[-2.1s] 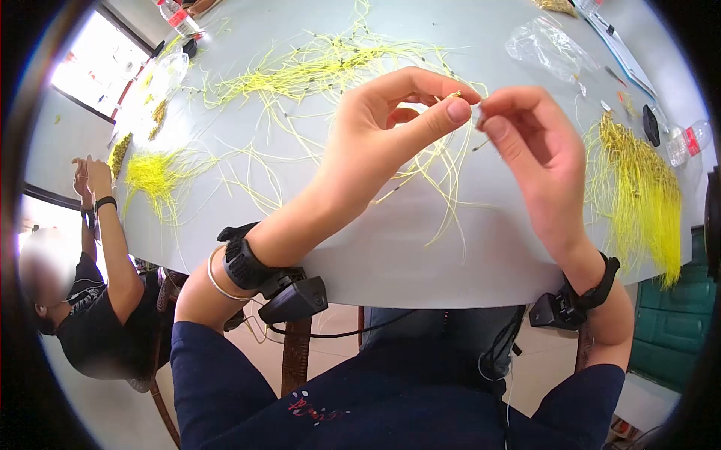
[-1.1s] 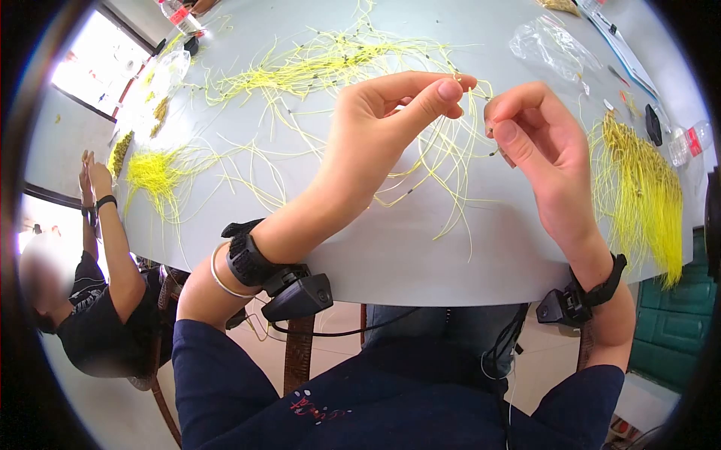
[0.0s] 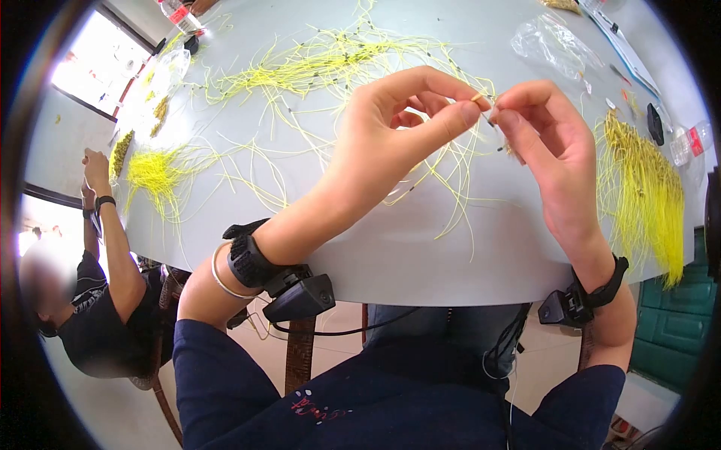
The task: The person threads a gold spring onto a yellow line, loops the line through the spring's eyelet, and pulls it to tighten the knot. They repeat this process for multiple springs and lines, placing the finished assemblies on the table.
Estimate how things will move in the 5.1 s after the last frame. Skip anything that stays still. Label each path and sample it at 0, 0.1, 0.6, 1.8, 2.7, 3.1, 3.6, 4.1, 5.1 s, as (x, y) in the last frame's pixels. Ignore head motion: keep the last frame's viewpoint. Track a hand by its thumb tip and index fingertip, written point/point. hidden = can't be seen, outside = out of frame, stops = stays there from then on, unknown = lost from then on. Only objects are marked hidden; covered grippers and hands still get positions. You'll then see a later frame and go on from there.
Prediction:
gold spring: (478, 98) (467, 87) (451, 121) (476, 150) (495, 137) (491, 118) (485, 91) (490, 124) (456, 175)
yellow line with black bead: (479, 129) (476, 113) (451, 168) (451, 179) (456, 183) (452, 180) (473, 115) (515, 114) (472, 157)
left hand: (474, 113)/(469, 105) (468, 106)/(463, 98) (470, 130)/(462, 120) (469, 119)/(457, 118) (483, 145)/(474, 135) (482, 142)/(482, 132) (460, 94)/(452, 40) (481, 119)/(488, 88) (483, 142)/(485, 144)
right hand: (507, 117)/(505, 106) (511, 110)/(510, 96) (488, 127)/(482, 115) (490, 129)/(490, 142) (505, 124)/(504, 134) (500, 119)/(496, 130) (490, 139)/(492, 143) (548, 117)/(534, 115) (543, 107)/(507, 112)

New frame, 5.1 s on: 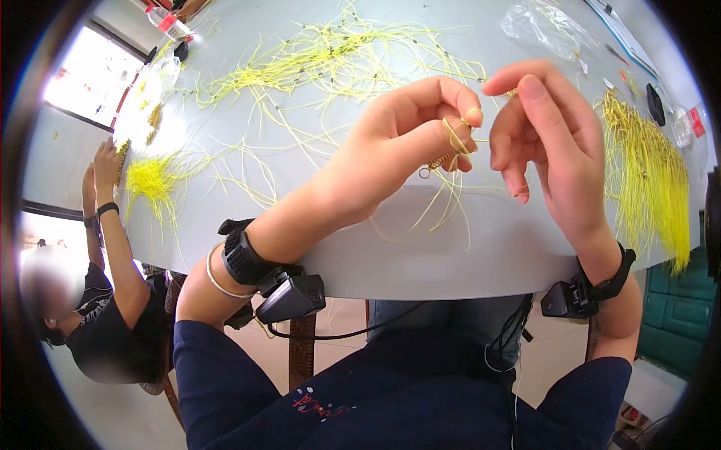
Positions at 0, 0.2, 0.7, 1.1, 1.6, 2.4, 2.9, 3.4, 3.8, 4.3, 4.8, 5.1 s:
gold spring: (440, 161) (441, 154) (442, 148) (450, 153) (445, 146) (456, 159) (462, 167) (462, 156) (461, 156) (464, 165) (467, 214) (467, 245)
yellow line with black bead: (456, 141) (449, 141) (438, 189) (464, 141) (490, 109) (508, 110) (433, 133) (436, 116) (438, 114) (543, 102) (552, 173) (534, 177)
left hand: (467, 124)/(470, 126) (466, 117)/(463, 119) (465, 104)/(469, 98) (467, 118)/(472, 111) (462, 104)/(472, 102) (492, 152)/(497, 131) (479, 142)/(463, 136) (480, 127)/(461, 116) (480, 129)/(460, 117) (486, 139)/(465, 125) (492, 258)/(514, 224) (513, 209)/(504, 225)
right hand: (530, 82)/(492, 90) (495, 98)/(472, 111) (509, 101)/(485, 108) (496, 97)/(477, 106) (531, 82)/(507, 100) (593, 61)/(581, 61) (515, 87)/(487, 101) (496, 119)/(484, 131) (500, 110)/(482, 127) (611, 64)/(587, 71) (606, 66)/(591, 71) (590, 69)/(567, 80)

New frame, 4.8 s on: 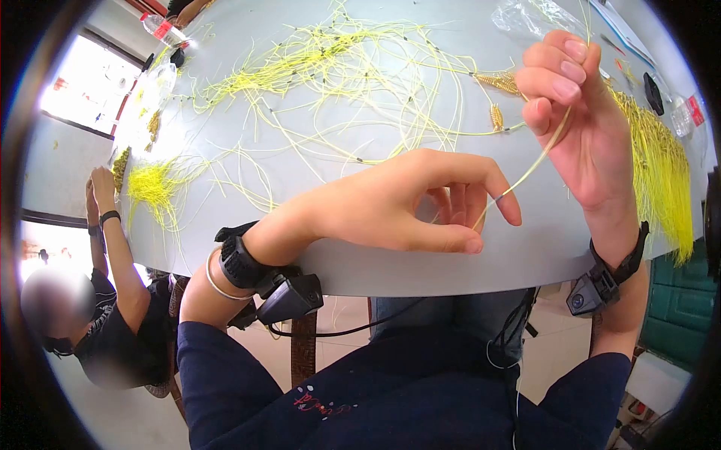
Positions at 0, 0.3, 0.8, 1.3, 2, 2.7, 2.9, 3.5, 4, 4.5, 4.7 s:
gold spring: (452, 206) (453, 238) hidden hidden (495, 217) (446, 98) (466, 120) hidden hidden (601, 82) hidden
yellow line with black bead: (539, 161) (518, 166) (531, 120) (524, 110) (471, 160) (468, 93) (466, 110) (550, 271) (659, 187) (631, 158) hidden
left hand: (481, 251)/(504, 216) (498, 200)/(492, 216) (479, 160)/(478, 179) (463, 126)/(453, 117) (481, 220)/(488, 163) (455, 113)/(431, 111) (473, 135)/(455, 124) (480, 249)/(474, 242) (472, 245)/(464, 238) (471, 233)/(463, 230) (474, 197)/(468, 195)
right hand: (590, 47)/(573, 54) (573, 52)/(548, 64) (613, 34)/(574, 11) (509, 111)/(504, 108) (477, 137)/(470, 135) (486, 93)/(476, 97) (491, 114)/(485, 104) unknown

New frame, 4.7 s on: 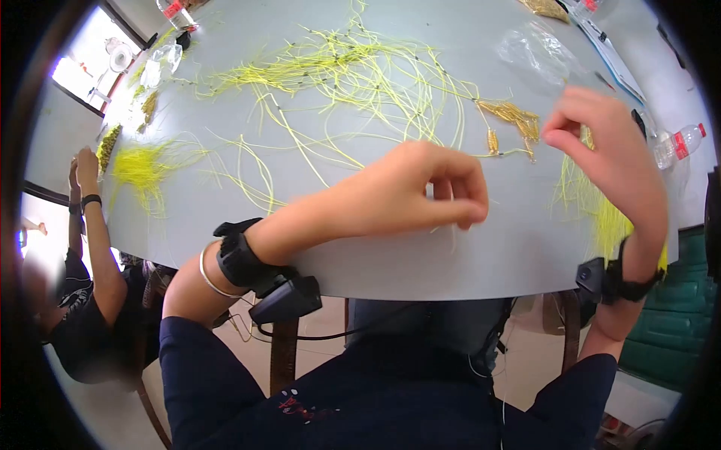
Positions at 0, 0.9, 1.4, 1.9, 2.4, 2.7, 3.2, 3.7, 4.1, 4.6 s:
gold spring: (492, 142) (475, 135) (465, 131) (451, 131) (432, 106) (426, 109) (433, 113) (449, 129) (436, 109) (438, 113)
yellow line with black bead: (436, 149) (436, 149) (436, 149) (436, 149) (436, 149) (435, 155) (436, 157) (470, 143) (514, 128) (459, 151)
left hand: (477, 212)/(471, 210) (453, 127)/(442, 123) (456, 120)/(455, 115) (452, 95)/(444, 120) (430, 83)/(437, 116) (424, 85)/(438, 117) (430, 89)/(442, 118) (450, 107)/(450, 125) (430, 82)/(436, 103) (436, 83)/(437, 107)
right hand: (552, 129)/(557, 127) (462, 137)/(478, 130) (489, 102)/(486, 118) (505, 118)/(511, 115) (516, 156)/(522, 147) (509, 157)/(514, 147) (500, 168)/(506, 158) (542, 109)/(513, 96) (536, 85)/(508, 98) (474, 147)/(481, 156)

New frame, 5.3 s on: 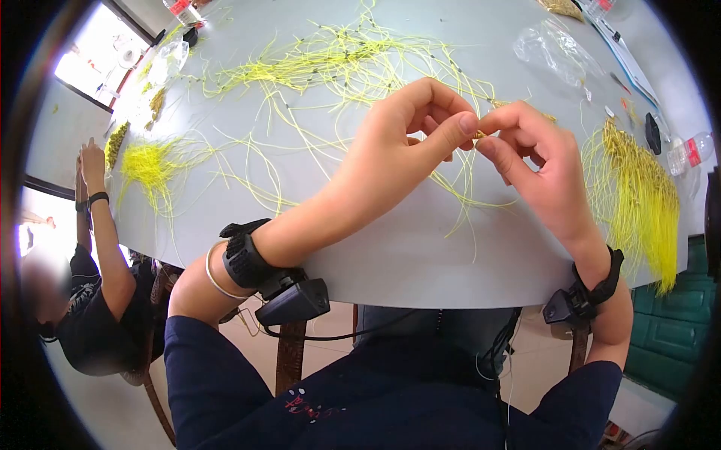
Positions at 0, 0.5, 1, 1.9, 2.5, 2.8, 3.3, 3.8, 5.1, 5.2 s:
gold spring: (475, 135) (479, 146) (483, 157) (491, 154) (495, 147) (509, 156) (454, 149) hidden hidden hidden
yellow line with black bead: (451, 189) (458, 198) (526, 202) (537, 236) (534, 217) (536, 207) (478, 143) (477, 133) (463, 119) (475, 120)
left hand: (477, 115)/(467, 123) (480, 126)/(465, 129) (473, 121)/(457, 119) (480, 142)/(474, 107) (485, 174)/(481, 155) (451, 96)/(467, 139) (471, 122)/(475, 85) (470, 122)/(472, 91) (460, 112)/(457, 75) (465, 113)/(465, 87)
right hand: (483, 142)/(488, 138) (486, 138)/(487, 133) (486, 135)/(487, 135) (494, 125)/(500, 141) (501, 119)/(500, 133) (514, 120)/(506, 129) (489, 155)/(491, 157) (508, 137)/(508, 141) (494, 153)/(475, 142) (514, 137)/(501, 128)

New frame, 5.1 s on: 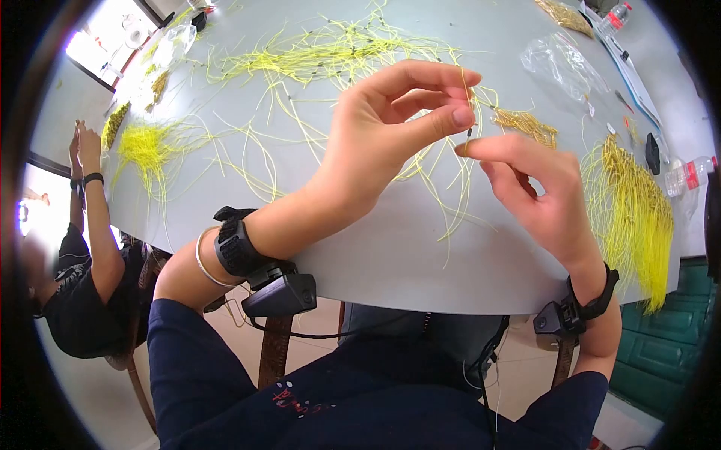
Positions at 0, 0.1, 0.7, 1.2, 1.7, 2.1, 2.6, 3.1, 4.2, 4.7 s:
gold spring: hidden hidden (465, 202) (466, 221) (474, 228) (467, 238) (464, 190) (466, 176) (464, 228) (459, 184)
yellow line with black bead: (469, 124) (481, 126) (506, 150) (527, 166) (537, 174) (533, 185) (471, 173) (525, 142) (543, 146) (479, 150)
left hand: (466, 117)/(466, 80) (471, 118)/(473, 92) (497, 191)/(497, 158) (499, 198)/(497, 183) (506, 206)/(508, 183) (488, 222)/(497, 205) (489, 166)/(474, 152) (488, 152)/(494, 127) (493, 212)/(497, 193) (478, 164)/(472, 154)
right hand: (496, 161)/(478, 149) (518, 147)/(505, 137) (527, 132)/(519, 123) (550, 129)/(548, 108) (578, 126)/(566, 103) (586, 120)/(566, 100) (494, 165)/(482, 159) (564, 119)/(532, 127) (603, 105)/(578, 84) (536, 122)/(506, 125)

